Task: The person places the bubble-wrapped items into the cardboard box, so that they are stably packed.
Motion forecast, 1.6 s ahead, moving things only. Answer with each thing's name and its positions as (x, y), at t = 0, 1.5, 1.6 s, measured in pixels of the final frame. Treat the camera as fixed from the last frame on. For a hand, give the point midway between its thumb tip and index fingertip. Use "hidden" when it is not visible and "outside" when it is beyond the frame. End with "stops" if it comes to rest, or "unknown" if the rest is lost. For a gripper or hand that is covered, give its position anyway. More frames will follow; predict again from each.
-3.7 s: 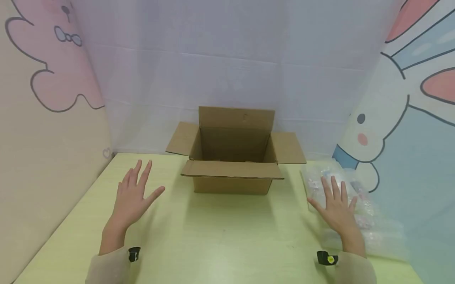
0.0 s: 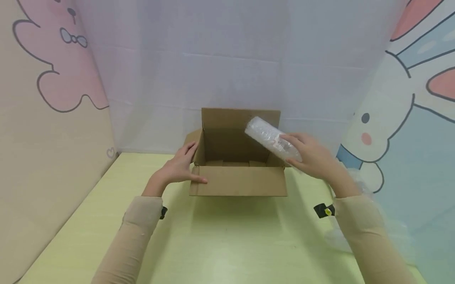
bubble-wrapped item with white label: (274, 140) (242, 164) (243, 163)
right hand: (283, 149) (252, 164) (253, 162)

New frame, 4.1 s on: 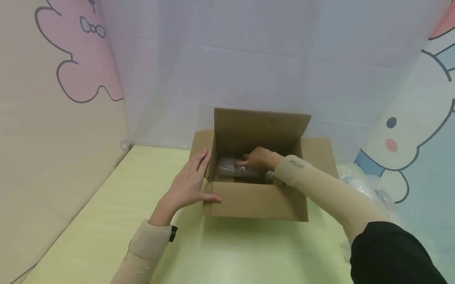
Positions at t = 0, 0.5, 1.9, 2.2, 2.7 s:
open cardboard box: (257, 173) hidden (264, 205) (263, 201) (262, 200)
bubble-wrapped item with white label: (245, 170) (245, 183) (248, 208) (253, 199) (257, 198)
right hand: (247, 173) (248, 187) (247, 209) (253, 198) (258, 195)

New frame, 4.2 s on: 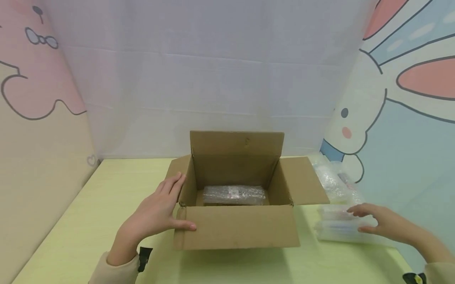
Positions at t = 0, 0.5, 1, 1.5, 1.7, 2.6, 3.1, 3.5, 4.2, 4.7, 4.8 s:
bubble-wrapped blue-purple item: (353, 232) (351, 232) (352, 230) (372, 195) (365, 173) (254, 156) (227, 179) (221, 188) (224, 200) stops
right hand: (351, 220) (350, 234) (353, 234) (371, 199) (367, 181) (258, 159) (226, 180) (215, 188) (214, 203) (217, 206) (217, 207)

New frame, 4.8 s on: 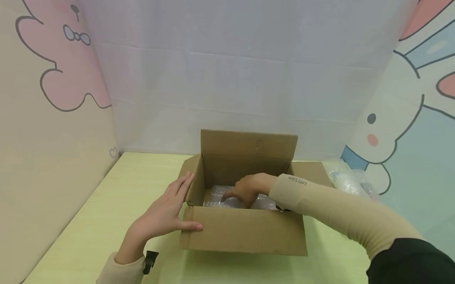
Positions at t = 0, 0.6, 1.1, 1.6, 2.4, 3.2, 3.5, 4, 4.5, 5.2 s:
bubble-wrapped blue-purple item: (239, 204) (257, 205) stops
bubble-wrapped pink item: (372, 227) (372, 227) (372, 227) (372, 227) (372, 227) (373, 230) (370, 232) (375, 211) (380, 167) (294, 150)
right hand: (231, 207) (236, 197) (279, 166) (345, 180) (371, 228) (371, 230) (369, 233) (377, 213) (387, 172) (303, 152)

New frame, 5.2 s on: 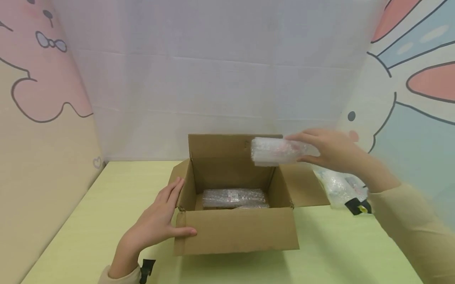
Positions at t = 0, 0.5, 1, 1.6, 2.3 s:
bubble-wrapped pink item: (282, 151) (241, 175) (230, 190) (233, 193) (236, 188)
right hand: (291, 152) (241, 173) (225, 185) (230, 191) (259, 158)

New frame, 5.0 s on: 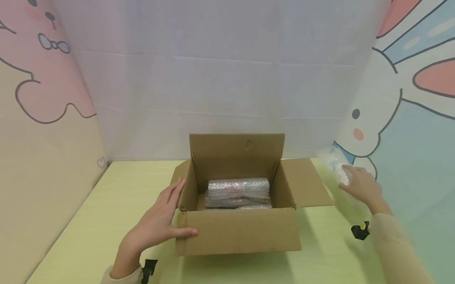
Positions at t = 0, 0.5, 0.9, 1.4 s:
bubble-wrapped white and teal item: (344, 172) (346, 144) (329, 132) (286, 144)
right hand: (339, 176) (350, 154) (339, 147) (300, 156)

